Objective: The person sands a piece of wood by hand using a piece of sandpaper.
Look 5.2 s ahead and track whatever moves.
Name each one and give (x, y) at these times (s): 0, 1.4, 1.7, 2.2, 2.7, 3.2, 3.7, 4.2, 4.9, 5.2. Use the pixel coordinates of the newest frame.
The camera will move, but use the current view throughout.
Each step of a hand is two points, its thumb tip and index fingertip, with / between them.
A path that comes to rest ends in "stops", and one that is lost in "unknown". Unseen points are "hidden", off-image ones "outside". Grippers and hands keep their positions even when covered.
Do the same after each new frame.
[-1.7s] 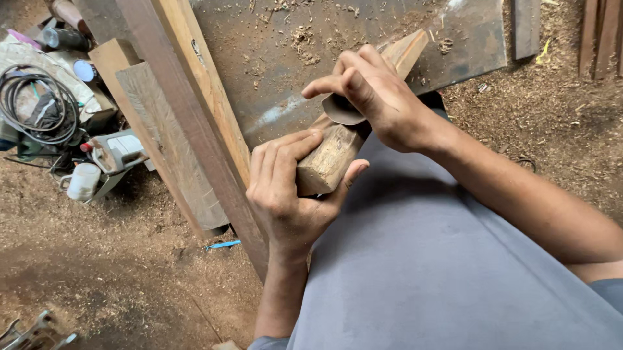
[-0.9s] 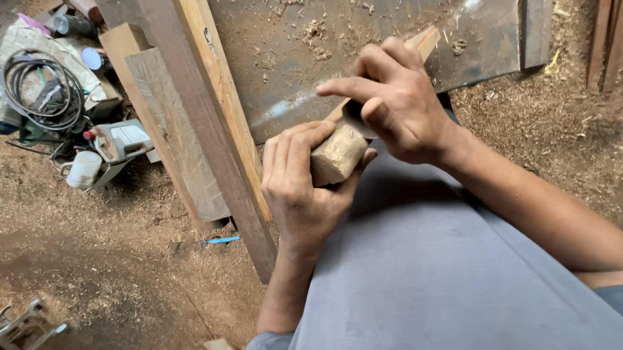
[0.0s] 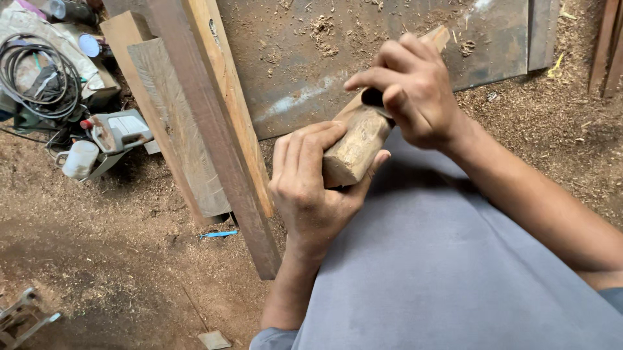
short light-brown wooden plank: (368, 121) (365, 120) (367, 116) (364, 123) (374, 113) (360, 132) (372, 114) (371, 116) (373, 117) (378, 116)
curled piece of sandpaper: (375, 100) (378, 122) (382, 115) (386, 140) (387, 107) (385, 148) (385, 109) (385, 112) (386, 116) (391, 119)
left hand: (386, 154)/(342, 128) (385, 158)/(343, 132) (391, 162)/(350, 134) (392, 163)/(351, 134) (392, 163)/(351, 134) (386, 159)/(349, 133) (390, 164)/(348, 135) (389, 167)/(346, 138) (390, 176)/(352, 149) (393, 179)/(356, 149)
right hand: (394, 93)/(353, 81) (375, 85)/(377, 101) (378, 70)/(379, 94) (397, 107)/(384, 121) (383, 63)/(381, 86) (386, 116)/(383, 130) (380, 61)/(385, 89) (384, 79)/(394, 95) (379, 87)/(390, 100) (389, 82)/(397, 101)

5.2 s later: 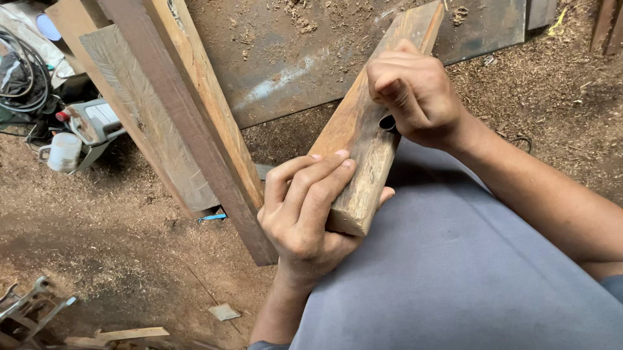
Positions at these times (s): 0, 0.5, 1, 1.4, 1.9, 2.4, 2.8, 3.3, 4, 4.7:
short light-brown wooden plank: (372, 123) (373, 123) (375, 132) (369, 129) (377, 121) (366, 127) (373, 135) (373, 142) (387, 131) (382, 139)
curled piece of sandpaper: (387, 122) (391, 115) (393, 129) (386, 131) (391, 100) (390, 129) (393, 86) (392, 103) (412, 102) (390, 107)
left hand: (390, 191)/(349, 164) (393, 191)/(349, 163) (399, 194)/(360, 166) (389, 185)/(349, 159) (394, 185)/(350, 160) (391, 183)/(348, 154) (394, 179)/(337, 157) (393, 213)/(333, 149) (350, 178)/(351, 154) (334, 180)/(342, 152)
right hand: (383, 85)/(394, 98) (380, 61)/(387, 89) (387, 84)/(392, 102) (377, 84)/(387, 100) (375, 46)/(378, 70) (388, 84)/(385, 103) (408, 53)/(375, 71) (423, 99)/(365, 91) (438, 89)/(361, 90) (420, 94)/(347, 93)

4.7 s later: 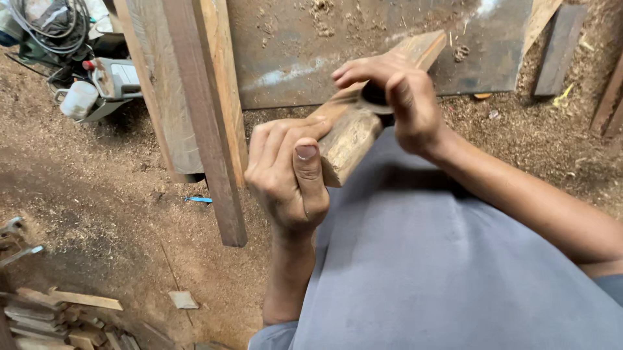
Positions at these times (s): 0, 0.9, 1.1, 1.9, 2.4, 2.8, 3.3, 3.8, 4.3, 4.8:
short light-brown wooden plank: (358, 115) (360, 116) (344, 131) (361, 109) (328, 159) (328, 157) (334, 156) (344, 134) (340, 135) (336, 146)
curled piece of sandpaper: (376, 98) (384, 91) (364, 118) (383, 105) (339, 139) (345, 136) (350, 119) (372, 104) (367, 106) (362, 110)
left hand: (307, 135)/(323, 125) (292, 140)/(314, 131) (292, 143)/(315, 130) (286, 139)/(309, 125) (289, 145)/(310, 134) (287, 141)/(312, 129) (295, 141)/(318, 131) stops
right hand: (399, 84)/(343, 84) (393, 74)/(355, 73) (391, 123)/(340, 98) (395, 98)/(351, 65) (358, 144)/(305, 99) (367, 126)/(320, 107) (374, 105)/(324, 95) (385, 88)/(339, 81) (379, 90)/(331, 75) (392, 105)/(337, 83)

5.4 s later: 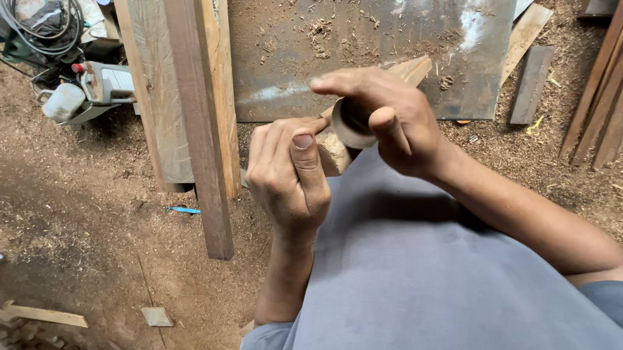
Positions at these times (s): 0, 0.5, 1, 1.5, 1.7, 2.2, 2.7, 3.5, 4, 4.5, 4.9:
short light-brown wooden plank: (333, 148) (399, 76) (404, 68) (343, 140) (334, 151) (328, 154) (337, 157) (338, 142) (348, 123) (343, 140) (348, 126)
curled piece of sandpaper: (352, 122) (339, 136) (344, 138) (357, 127) (350, 126) (347, 136) (356, 135) (363, 123) (370, 82) (353, 112) (366, 106)
left hand: (302, 127)/(321, 124) (302, 128)/(315, 127) (306, 116)/(318, 122) (309, 116)/(323, 120) (303, 118)/(317, 123) (297, 122)/(313, 127) (309, 130)/(323, 133) (296, 128)/(314, 130) (353, 179)/(321, 107) (357, 147)/(338, 122) (365, 151)/(348, 133)
right hand: (382, 118)/(321, 83) (384, 150)/(311, 91) (355, 157)/(320, 73) (380, 161)/(318, 79) (388, 157)/(326, 87) (388, 155)/(321, 100) (389, 143)/(328, 103) (402, 131)/(341, 95) (385, 75)/(362, 63) (382, 128)/(344, 90) (402, 110)/(358, 92)

